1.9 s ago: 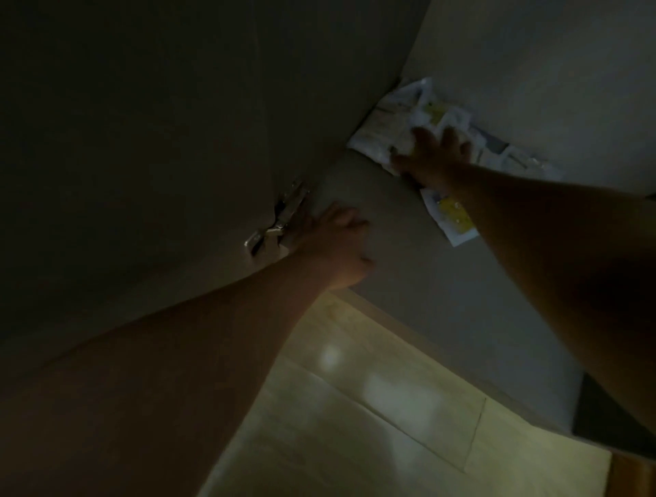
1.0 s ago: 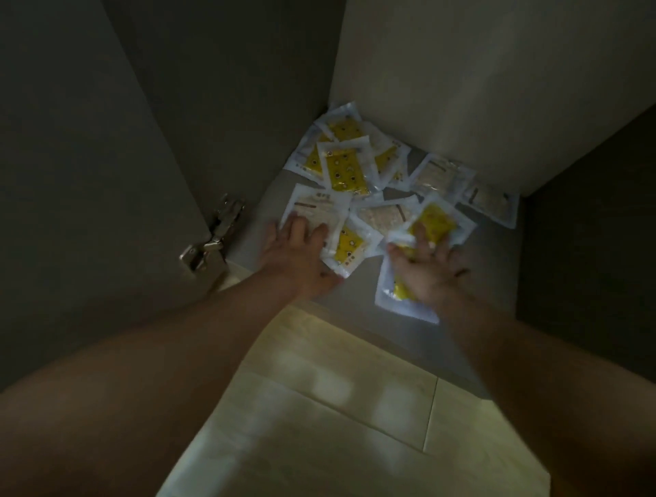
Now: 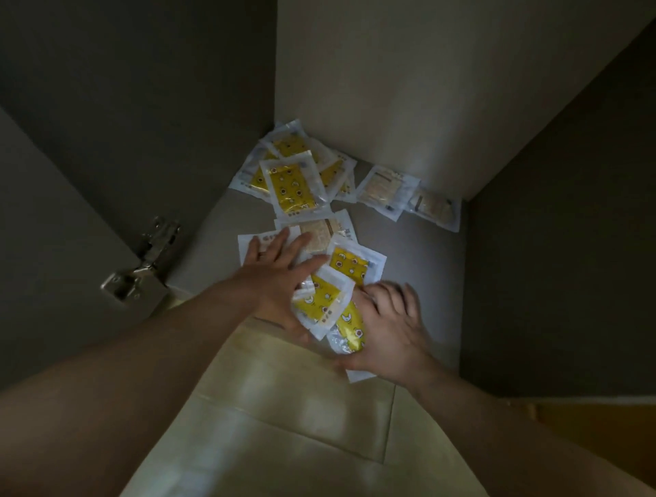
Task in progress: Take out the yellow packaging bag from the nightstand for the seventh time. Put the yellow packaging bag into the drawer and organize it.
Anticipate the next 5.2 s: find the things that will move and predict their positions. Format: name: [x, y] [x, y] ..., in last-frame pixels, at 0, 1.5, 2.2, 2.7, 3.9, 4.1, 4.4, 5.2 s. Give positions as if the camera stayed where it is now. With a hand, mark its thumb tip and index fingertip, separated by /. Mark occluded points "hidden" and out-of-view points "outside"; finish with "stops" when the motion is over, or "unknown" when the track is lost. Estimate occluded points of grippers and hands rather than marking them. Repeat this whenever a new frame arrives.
bunch of yellow-and-white packets: [326, 287] [315, 305] [313, 250] [264, 277] hidden hidden hidden hidden
left hand: [311, 336]/[328, 248] [243, 326]/[273, 313] [283, 240]/[286, 205] [215, 258]/[222, 221] unknown
right hand: [327, 367]/[352, 299] [363, 265]/[391, 280] [385, 250]/[382, 247] [356, 229]/[343, 244] unknown

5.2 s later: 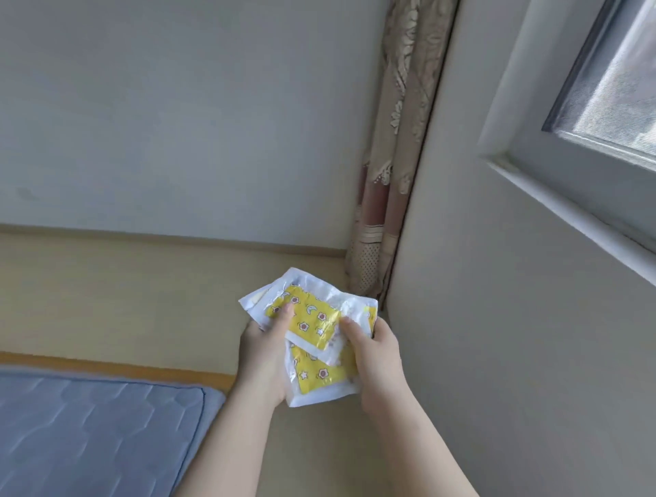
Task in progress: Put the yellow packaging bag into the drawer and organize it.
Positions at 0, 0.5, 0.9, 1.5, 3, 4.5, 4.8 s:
bunch of yellow-and-white packets: [313, 334] [276, 191] [260, 159] [163, 129] outside outside hidden
left hand: [291, 302]/[292, 300] [258, 173]/[261, 173] [245, 145]/[250, 151] [149, 122]/[151, 124] outside outside unknown
right hand: [342, 321]/[340, 320] [297, 190]/[294, 187] [267, 154]/[269, 153] [167, 119]/[169, 121] outside outside unknown

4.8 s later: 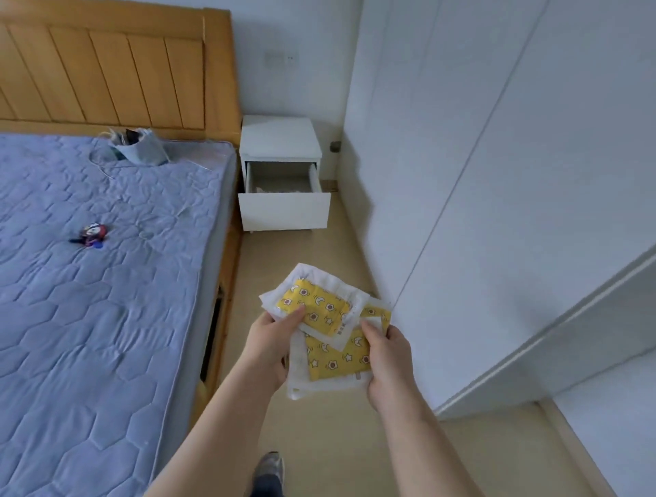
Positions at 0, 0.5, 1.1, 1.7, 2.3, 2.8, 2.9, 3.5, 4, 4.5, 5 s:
bunch of yellow-and-white packets: [326, 328] [301, 185] [290, 125] [284, 103] [282, 146] [274, 165] [275, 167] [275, 174] [276, 181] [285, 177] [288, 178]
left hand: [307, 305]/[308, 304] [287, 168]/[286, 169] [283, 116]/[281, 117] [278, 99]/[274, 100] [271, 138]/[275, 137] [263, 156]/[266, 155] [262, 159]/[264, 158] [269, 175]/[267, 170] [271, 184]/[272, 181] [259, 174]/[261, 170] [264, 188]/[268, 181]
right hand: [358, 318]/[354, 320] [329, 180]/[326, 180] [310, 114]/[308, 117] [299, 101]/[300, 95] [283, 146]/[283, 144] [277, 162]/[276, 162] [279, 164]/[278, 164] [279, 169]/[277, 170] [281, 174]/[280, 172] [287, 172]/[289, 170] [288, 172]/[289, 170]

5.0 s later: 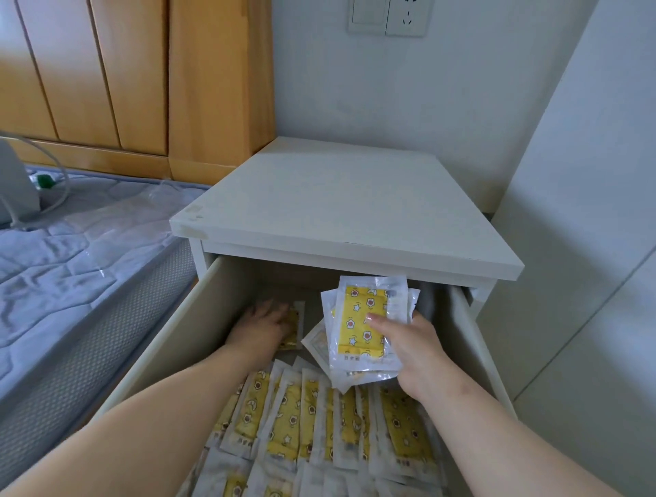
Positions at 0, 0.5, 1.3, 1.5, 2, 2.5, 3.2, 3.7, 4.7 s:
bunch of yellow-and-white packets: [357, 326] [352, 324] [340, 314] [335, 312] [306, 326] [319, 330] [325, 330] [315, 332] [319, 328]
left hand: [275, 338]/[293, 313] [292, 301]/[289, 297] [278, 329]/[288, 318] [290, 353]/[294, 345] [276, 322]/[287, 325] [294, 339]/[301, 321] [315, 354]/[308, 331] [314, 353]/[313, 333] [292, 335]/[298, 319]
right hand: [359, 316]/[367, 304] [356, 313]/[361, 299] [348, 302]/[355, 298] [344, 299]/[349, 298] [321, 319]/[334, 321] [341, 322]/[356, 320] [347, 328]/[376, 313] [333, 323]/[355, 304] [329, 320]/[344, 322]

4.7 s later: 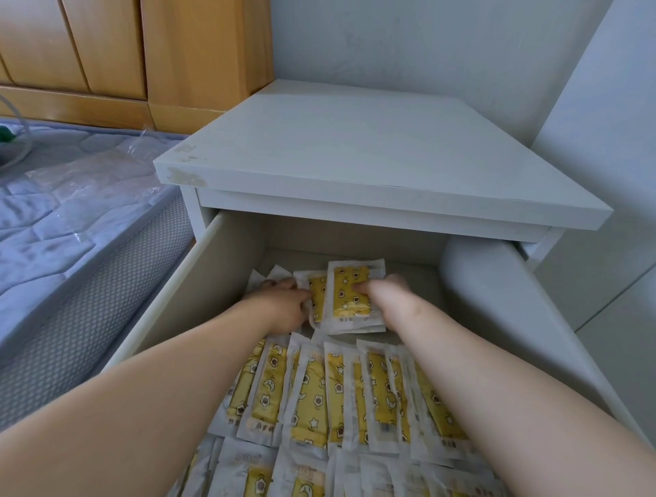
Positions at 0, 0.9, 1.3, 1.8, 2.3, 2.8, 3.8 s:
bunch of yellow-and-white packets: [338, 295] [326, 296] [334, 304] [324, 305] [326, 303] [339, 288] hidden
left hand: [309, 304]/[313, 286] [307, 287]/[304, 282] [311, 299]/[292, 300] [303, 301]/[305, 259] [302, 300]/[306, 275] [286, 277]/[295, 251] unknown
right hand: [349, 287]/[365, 288] [343, 302]/[349, 301] [363, 297]/[371, 304] [348, 305]/[331, 275] [353, 300]/[351, 280] [365, 295]/[373, 274] unknown

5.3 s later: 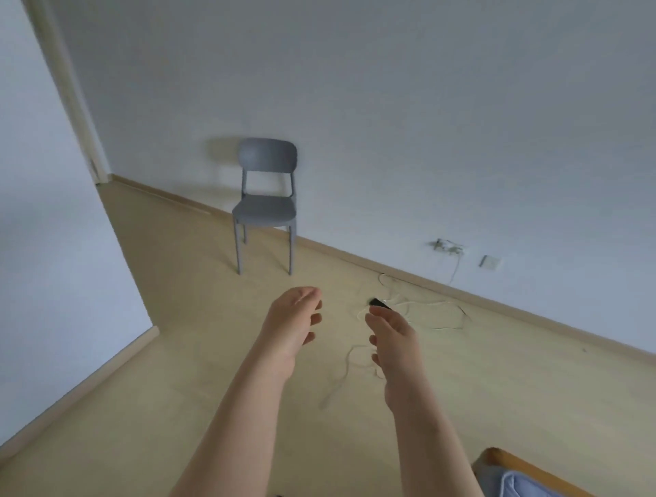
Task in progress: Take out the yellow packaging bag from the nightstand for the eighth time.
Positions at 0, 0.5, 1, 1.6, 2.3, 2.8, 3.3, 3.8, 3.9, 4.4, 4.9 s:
left hand: [319, 286]/[327, 289] [460, 240]/[463, 244] [596, 213]/[600, 216] outside outside outside unknown
right hand: [368, 312]/[366, 302] [478, 264]/[479, 264] [621, 226]/[621, 227] outside outside outside unknown

